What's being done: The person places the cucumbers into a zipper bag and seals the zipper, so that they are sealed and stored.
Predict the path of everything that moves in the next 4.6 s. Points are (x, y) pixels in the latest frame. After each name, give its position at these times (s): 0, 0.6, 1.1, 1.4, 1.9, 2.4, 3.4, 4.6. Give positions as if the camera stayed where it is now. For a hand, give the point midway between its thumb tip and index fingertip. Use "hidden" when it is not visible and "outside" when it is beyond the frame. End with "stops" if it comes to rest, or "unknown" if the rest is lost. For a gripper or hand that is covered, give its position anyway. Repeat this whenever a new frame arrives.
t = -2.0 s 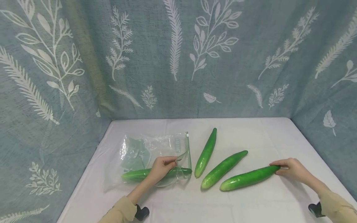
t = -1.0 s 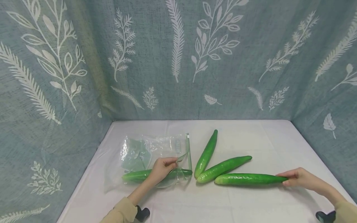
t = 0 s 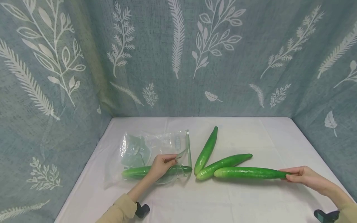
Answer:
green cucumber: (250, 173) (242, 163) (234, 157) (231, 156) (226, 157) (220, 157) (208, 160) (191, 159)
right hand: (272, 172) (263, 165) (253, 161) (249, 160) (245, 158) (238, 157) (225, 157) (207, 156)

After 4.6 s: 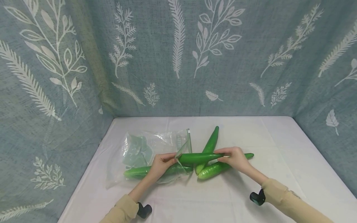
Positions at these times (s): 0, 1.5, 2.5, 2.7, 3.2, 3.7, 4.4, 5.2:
green cucumber: (192, 159) (172, 154) (161, 156) stops
right hand: (208, 155) (187, 153) (176, 158) (176, 157) (181, 156) (188, 155) (196, 157) (212, 155)

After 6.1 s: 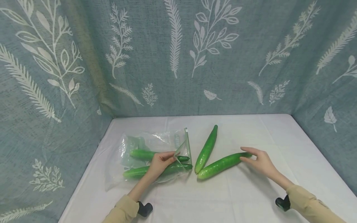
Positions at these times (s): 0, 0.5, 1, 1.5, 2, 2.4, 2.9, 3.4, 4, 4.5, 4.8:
right hand: (232, 152) (240, 150) (239, 152) (236, 153) (237, 154) (237, 154) (238, 155) (241, 158) (245, 158) (247, 156) (248, 155)

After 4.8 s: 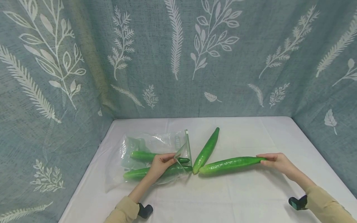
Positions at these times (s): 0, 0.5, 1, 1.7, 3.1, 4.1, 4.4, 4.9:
green cucumber: (231, 164) (232, 154) (228, 152) (219, 153) (205, 149) (195, 149) (191, 149) (186, 149)
right hand: (248, 157) (250, 153) (246, 152) (237, 152) (223, 146) (212, 145) (208, 146) (201, 147)

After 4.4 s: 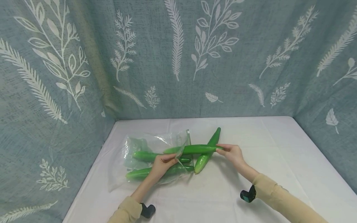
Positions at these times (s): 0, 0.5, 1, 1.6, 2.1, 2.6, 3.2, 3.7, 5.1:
green cucumber: (193, 149) (187, 149) (183, 149) (176, 149) (170, 149) (166, 149) stops
right hand: (209, 146) (202, 147) (197, 148) (190, 148) (184, 149) (179, 150) (180, 151) (182, 150) (202, 144)

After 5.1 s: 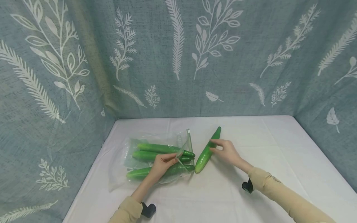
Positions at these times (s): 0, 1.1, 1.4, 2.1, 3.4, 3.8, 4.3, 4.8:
green cucumber: (208, 151) (208, 151) (209, 150) (211, 152) (223, 146) (223, 147) (223, 146) (223, 140)
right hand: (202, 143) (213, 129) (212, 129) (215, 133) (237, 144) (239, 145) (238, 144) (240, 141)

